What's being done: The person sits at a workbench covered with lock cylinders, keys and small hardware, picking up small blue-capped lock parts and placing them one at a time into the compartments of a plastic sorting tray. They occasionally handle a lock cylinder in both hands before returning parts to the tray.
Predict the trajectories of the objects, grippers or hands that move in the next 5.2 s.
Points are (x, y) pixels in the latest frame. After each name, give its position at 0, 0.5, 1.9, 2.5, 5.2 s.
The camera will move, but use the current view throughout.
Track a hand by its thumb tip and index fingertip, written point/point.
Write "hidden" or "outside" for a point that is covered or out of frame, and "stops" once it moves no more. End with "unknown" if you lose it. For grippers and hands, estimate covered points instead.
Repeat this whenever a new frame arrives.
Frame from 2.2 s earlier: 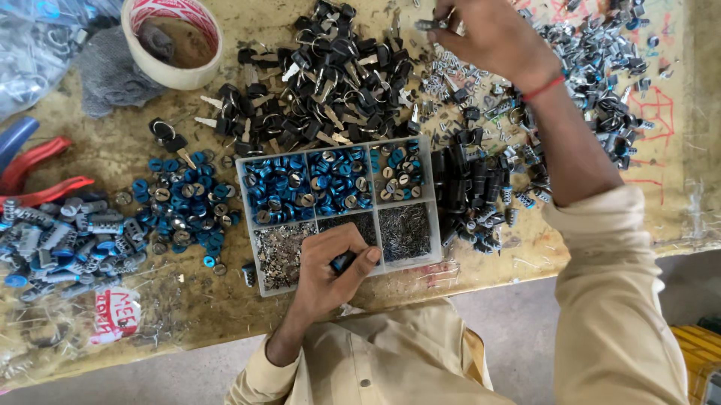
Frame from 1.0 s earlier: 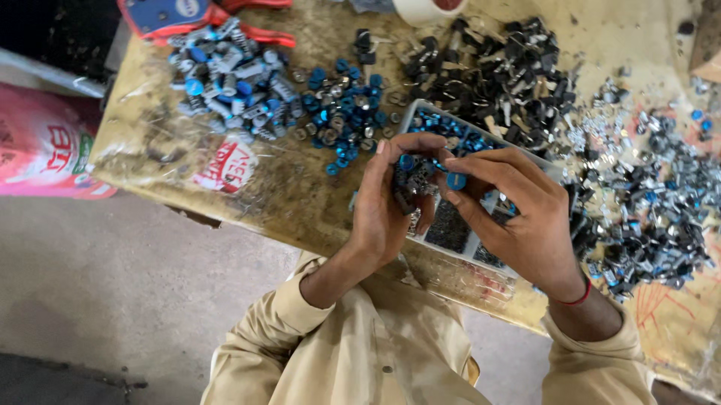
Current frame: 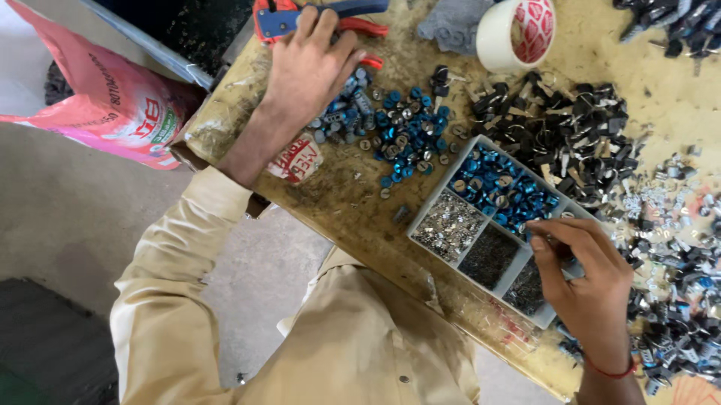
left hand: (364, 53)/(346, 45) (292, 13)/(301, 18) (497, 293)/(507, 293) (539, 311)/(574, 276) (519, 292)/(533, 293)
right hand: (536, 237)/(539, 224) (594, 240)/(598, 230) outside (672, 321)/(669, 302) unknown

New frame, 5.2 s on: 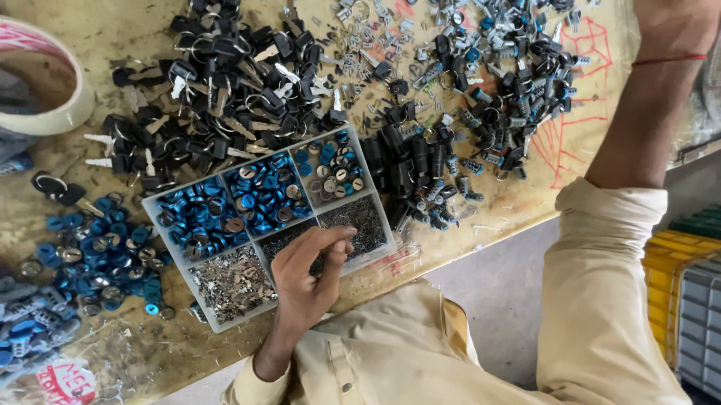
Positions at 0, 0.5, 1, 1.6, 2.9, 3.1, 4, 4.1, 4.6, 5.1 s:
bunch of black-headed keys: hidden (639, 18) (604, 27) (567, 37) (536, 140) (535, 158) (562, 123) (558, 125) (596, 124) (441, 170)
left hand: (341, 238)/(348, 229) (338, 236)/(346, 227) (323, 237)/(331, 229) (309, 231)/(314, 221) (361, 240)/(369, 221) (344, 235)/(351, 217) (343, 238)/(350, 227) (343, 239)/(350, 227) (345, 243)/(353, 232) (326, 261)/(339, 222)

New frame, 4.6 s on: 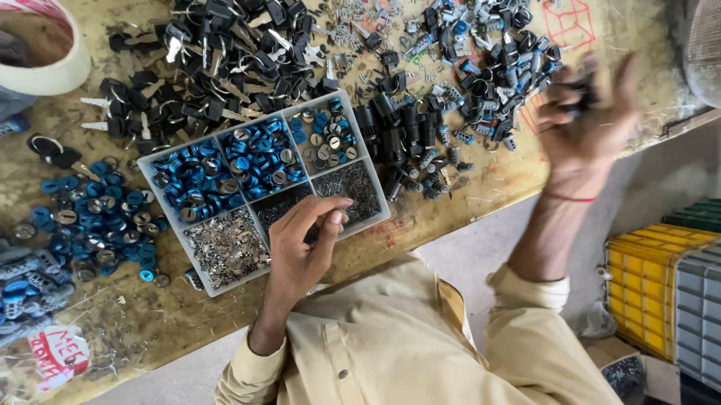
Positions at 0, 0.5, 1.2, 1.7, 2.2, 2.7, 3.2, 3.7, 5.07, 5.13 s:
bunch of black-headed keys: (579, 94) (430, 135) hidden hidden hidden hidden hidden hidden hidden hidden
lock cylinder with black key: hidden hidden hidden hidden hidden outside outside (553, 8) (494, 13) (523, 30)
left hand: (338, 212)/(346, 201) (319, 222)/(331, 187) (255, 105)/(265, 120) (356, 143)/(367, 86) (398, 125)/(414, 80) (357, 136)/(366, 96) (347, 153)/(357, 107) (330, 166)/(339, 117) (314, 177)/(323, 126) (315, 175)/(323, 123)
right hand: (637, 60)/(590, 73) (522, 110)/(430, 74) (411, 188)/(397, 185) (535, 19)/(546, 5) outside outside/(521, 5) outside outside (487, 24)/(488, 24) (520, 8)/(516, 21)

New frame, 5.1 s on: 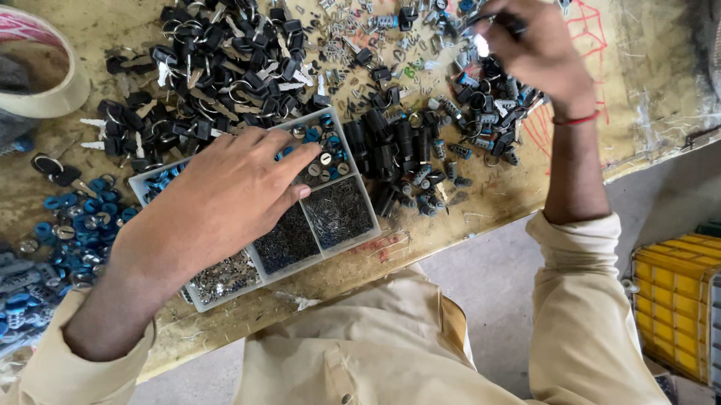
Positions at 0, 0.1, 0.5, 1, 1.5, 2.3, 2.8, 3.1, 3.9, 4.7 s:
lock cylinder with black key: (493, 23) (525, 39) (375, 30) hidden hidden hidden hidden hidden hidden hidden
blue-capped grey lock cylinder: hidden hidden hidden hidden hidden (570, 87) (568, 130) (534, 151) hidden hidden
left hand: (301, 195)/(311, 144) (302, 194)/(311, 141) (271, 157)/(273, 117) (201, 158)/(206, 108) (214, 254)/(184, 241) (213, 238)/(202, 226) (234, 250)/(219, 237) (243, 242)/(236, 235) (249, 240)/(256, 233) (409, 288)/(427, 262)
right hand: (486, 34)/(488, 34) (520, 17)/(517, 30) (378, 11)/(365, 17) outside (598, 153)/(590, 149) (601, 90)/(579, 97) (545, 129)/(554, 130) (521, 153)/(532, 141) (525, 127)/(526, 121) (518, 298)/(510, 294)

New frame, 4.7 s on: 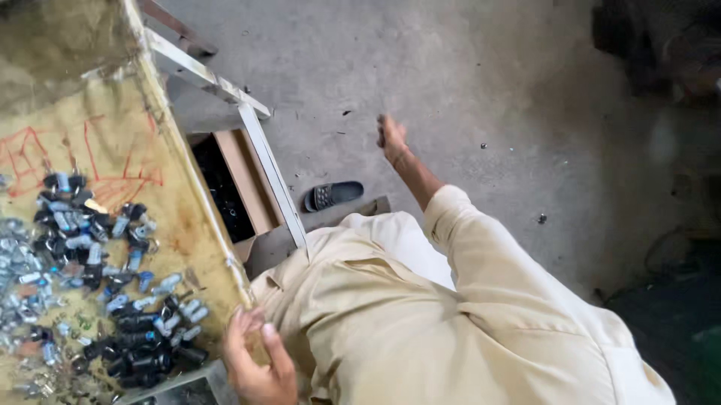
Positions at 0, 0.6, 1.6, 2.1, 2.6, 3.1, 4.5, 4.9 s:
blue-capped grey lock cylinder: hidden hidden (229, 376) outside outside outside outside outside
blue-capped grey lock cylinder: hidden hidden hidden hidden (18, 148) (46, 180) hidden hidden
left hand: (264, 327)/(238, 310) (323, 369)/(278, 337) (242, 385)/(189, 392) outside outside (195, 403)/outside outside outside
right hand: (376, 96)/(372, 106) outside (217, 365)/(185, 353) (12, 168)/outside outside (57, 193)/(46, 193) (148, 393)/outside outside

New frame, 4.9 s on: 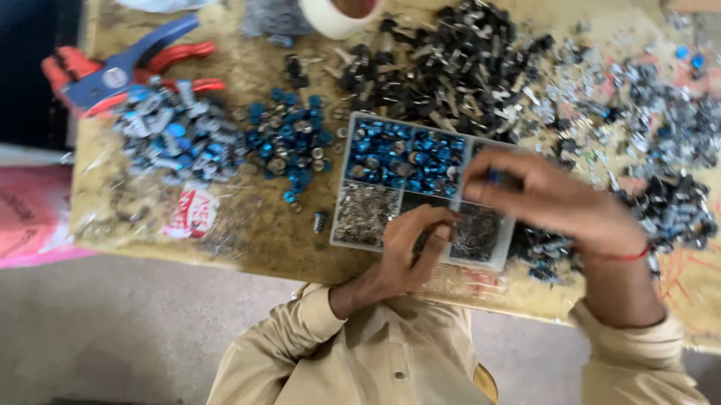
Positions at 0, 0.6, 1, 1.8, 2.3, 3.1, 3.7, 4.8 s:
blue-capped grey lock cylinder: (496, 178) (275, 80) (204, 97) hidden hidden hidden hidden hidden
blue-capped lock cylinder: hidden hidden hidden hidden hidden hidden (657, 168) (593, 197)
left hand: (447, 226)/(454, 218) (469, 233)/(478, 225) (478, 227)/(485, 210) (483, 239)/(491, 224) (505, 256)/(524, 245) (497, 267)/(515, 263) stops
right hand: (474, 196)/(462, 196) (279, 102)/(259, 79) (206, 124)/(180, 103) (320, 54)/(328, 49) outside/(718, 185) outside (660, 175)/(672, 169) (576, 190)/(585, 190)

